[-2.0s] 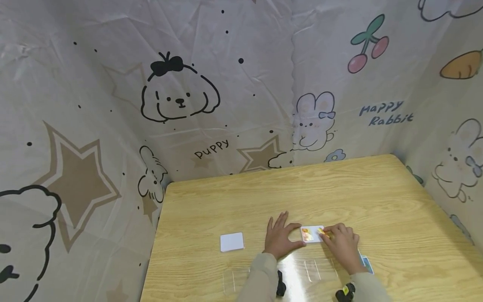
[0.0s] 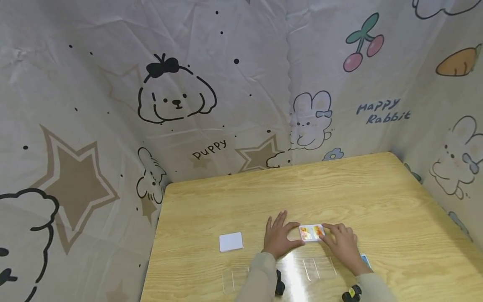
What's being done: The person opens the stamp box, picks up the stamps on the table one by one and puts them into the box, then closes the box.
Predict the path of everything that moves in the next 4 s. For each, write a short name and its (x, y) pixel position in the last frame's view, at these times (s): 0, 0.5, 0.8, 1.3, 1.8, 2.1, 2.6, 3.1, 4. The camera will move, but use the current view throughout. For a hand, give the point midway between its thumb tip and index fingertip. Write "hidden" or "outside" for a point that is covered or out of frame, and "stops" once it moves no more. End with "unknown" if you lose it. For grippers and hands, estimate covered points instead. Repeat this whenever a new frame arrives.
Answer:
left hand: (300, 231) (300, 231) (294, 226) (253, 221) (226, 233) (223, 239) stops
right hand: (318, 228) (328, 234) (339, 239) (352, 248) (351, 252) stops

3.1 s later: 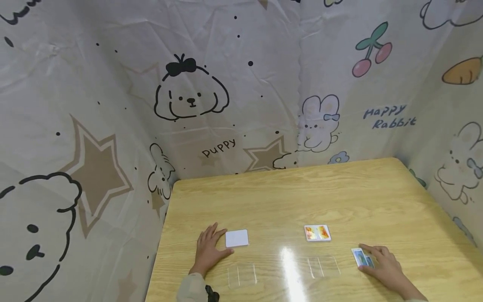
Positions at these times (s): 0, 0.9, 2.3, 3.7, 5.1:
blue-green stamp: (359, 257) (358, 255) (275, 229) (234, 237) (230, 238)
right hand: (355, 254) (354, 252) (273, 227) (232, 235) (241, 229)

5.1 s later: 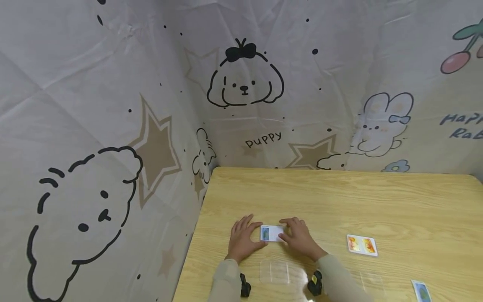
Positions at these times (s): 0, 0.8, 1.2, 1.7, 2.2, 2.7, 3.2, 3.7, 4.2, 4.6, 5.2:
right hand: (278, 227) (333, 236) (379, 248) (415, 264) (423, 277) (423, 284) (423, 286) (422, 286) (416, 283) stops

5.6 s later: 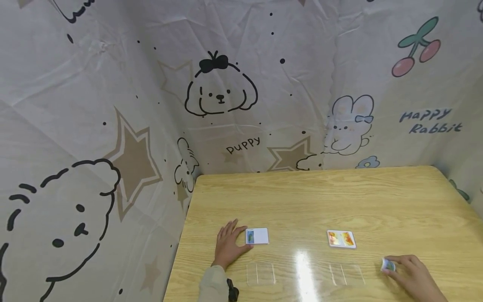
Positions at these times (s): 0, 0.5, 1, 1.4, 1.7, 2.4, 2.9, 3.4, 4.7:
blue-green stamp: (389, 265) (363, 249) (321, 237) (294, 234) (280, 231) (262, 235) stops
right hand: (380, 262) (354, 248) (314, 236) (289, 233) (275, 231) (260, 234) (260, 233) (261, 233) (263, 242)

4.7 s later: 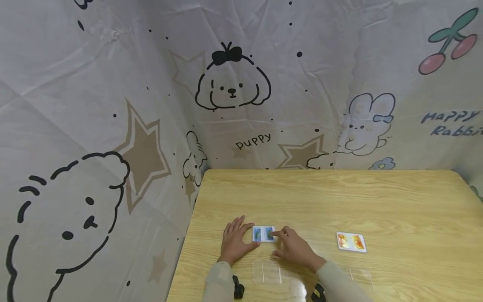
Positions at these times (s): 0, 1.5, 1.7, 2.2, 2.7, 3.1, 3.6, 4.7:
clear plastic box lid: (266, 272) (268, 267) (269, 257) (266, 239) (264, 234) stops
right hand: (270, 241) (273, 261) (274, 250) (271, 234) (269, 230) stops

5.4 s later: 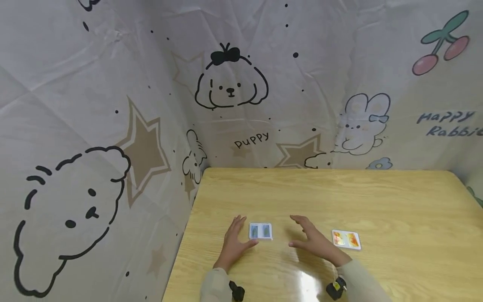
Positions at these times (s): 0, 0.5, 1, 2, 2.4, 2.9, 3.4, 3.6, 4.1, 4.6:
clear plastic box lid: (351, 275) (351, 275) (351, 275) (351, 275) (352, 275) (354, 263) (349, 240) (348, 239) (347, 240) hidden
left hand: (251, 226) (275, 221) (306, 221) (334, 232) stops
right hand: (288, 227) (317, 241) (339, 260) (349, 272) (348, 273) (351, 260) (348, 236) stops

